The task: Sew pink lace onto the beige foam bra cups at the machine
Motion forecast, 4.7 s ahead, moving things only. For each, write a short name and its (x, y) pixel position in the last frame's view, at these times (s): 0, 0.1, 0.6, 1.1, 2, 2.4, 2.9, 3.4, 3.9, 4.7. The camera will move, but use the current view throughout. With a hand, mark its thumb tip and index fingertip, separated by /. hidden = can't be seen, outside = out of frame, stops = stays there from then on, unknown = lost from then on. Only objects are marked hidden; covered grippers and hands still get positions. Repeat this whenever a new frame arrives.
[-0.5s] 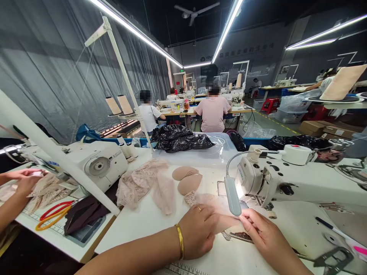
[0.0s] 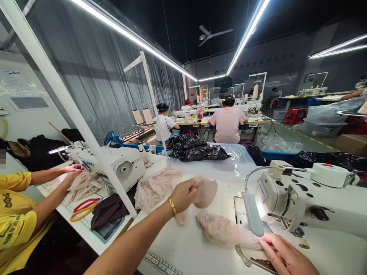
pink lace piece with mesh lining: (224, 231) (224, 230) (233, 235) (207, 256) (225, 265) (225, 266) outside (235, 236) (221, 213) (222, 210)
beige foam bra cup: (205, 196) (205, 196) (205, 196) (205, 196) (228, 240) (235, 241) outside (235, 235) (243, 233) (246, 232)
left hand: (194, 188)/(193, 194) (191, 180)/(192, 183) (226, 253)/(229, 215) (221, 227)/(216, 228) (226, 221)/(225, 228) (238, 228)/(236, 225) outside/(258, 274) (228, 237)/(216, 241) (238, 242)/(237, 242) (254, 250)/(243, 243)

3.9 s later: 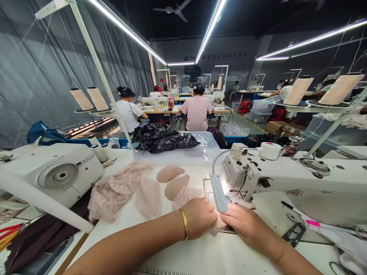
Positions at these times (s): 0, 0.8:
left hand: (208, 222)/(206, 222) (219, 224)/(211, 222)

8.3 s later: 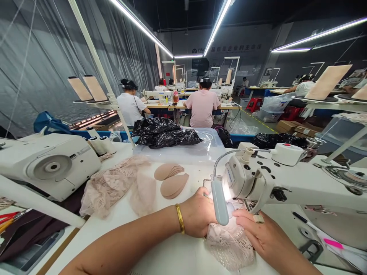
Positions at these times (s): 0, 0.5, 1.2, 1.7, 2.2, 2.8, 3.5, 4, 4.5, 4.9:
pink lace piece with mesh lining: (229, 238) (228, 231) (225, 215) (230, 218) (228, 218) (227, 218) (228, 218) (228, 216) (228, 212) (221, 205)
beige foam bra cup: (228, 235) (227, 229) (224, 221) (228, 224) (227, 226) (226, 224) (227, 225) (227, 222) (227, 219) (220, 210)
right hand: (247, 225)/(241, 230) (251, 215)/(242, 214) (241, 225)/(227, 222) (247, 220)/(239, 219) (239, 220)/(227, 220) (237, 218)/(225, 207) (244, 212)/(235, 208) (243, 212)/(235, 209) (243, 215)/(240, 217) (238, 229)/(230, 228)

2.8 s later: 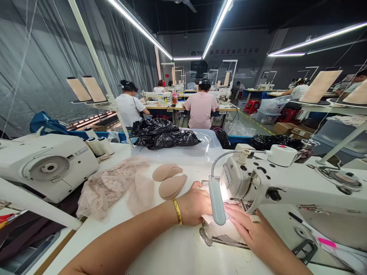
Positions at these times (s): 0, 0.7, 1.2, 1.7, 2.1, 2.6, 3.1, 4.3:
pink lace piece with mesh lining: (225, 218) (226, 219) (226, 217) (226, 213) (218, 206) (211, 198) (208, 192) (203, 184)
beige foam bra cup: (224, 225) (224, 225) (224, 223) (224, 219) (219, 210) (211, 198) (206, 188) (204, 183)
pink lace piece with mesh lining: (141, 193) (141, 193) (141, 193) (141, 193) (141, 193) (141, 193) (141, 193) (171, 261)
right hand: (235, 218)/(223, 208) (242, 213)/(233, 208) (241, 213)/(232, 210) (241, 216)/(237, 218) (235, 229)/(227, 229) (231, 230)/(227, 236) (232, 221)/(224, 215) (193, 231)/(192, 224)

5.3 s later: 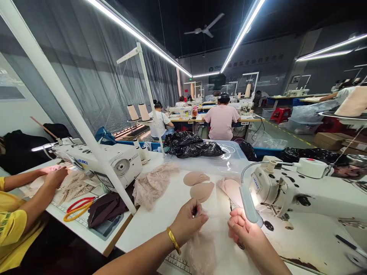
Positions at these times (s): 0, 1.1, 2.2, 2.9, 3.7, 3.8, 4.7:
pink lace piece with mesh lining: (203, 249) (205, 250) (220, 199) (222, 198) (226, 202) (226, 202) (236, 239)
beige foam bra cup: (202, 191) (209, 222) (237, 222) (240, 226) (239, 225) (239, 225) (254, 233)
left hand: (210, 218)/(197, 214) (209, 210)/(208, 211) (234, 229)/(231, 231) (239, 231)/(234, 229) (244, 251)/(231, 228) (238, 238)/(230, 229) (259, 230)/(245, 226)
right hand: (229, 216)/(231, 216) (233, 209)/(228, 211) (259, 234)/(253, 240) (265, 238)/(253, 238) (262, 235)/(259, 240) (260, 233)/(261, 242) (268, 224)/(273, 249)

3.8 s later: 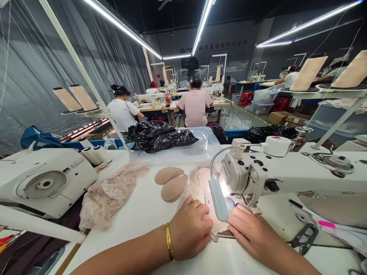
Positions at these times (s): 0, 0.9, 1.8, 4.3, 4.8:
pink lace piece with mesh lining: (198, 200) (205, 253) (207, 202) (223, 212) (223, 213)
beige foam bra cup: (213, 217) (228, 231) (194, 197) (194, 187) (195, 188)
left hand: (211, 236)/(203, 230) (230, 233)/(217, 225) (213, 224)/(213, 233) (218, 213)/(216, 207) (216, 216)/(218, 220)
right hand: (232, 224)/(234, 234) (239, 222)/(245, 245) (233, 219)/(230, 220) (246, 216)/(229, 206) (245, 220)/(228, 213)

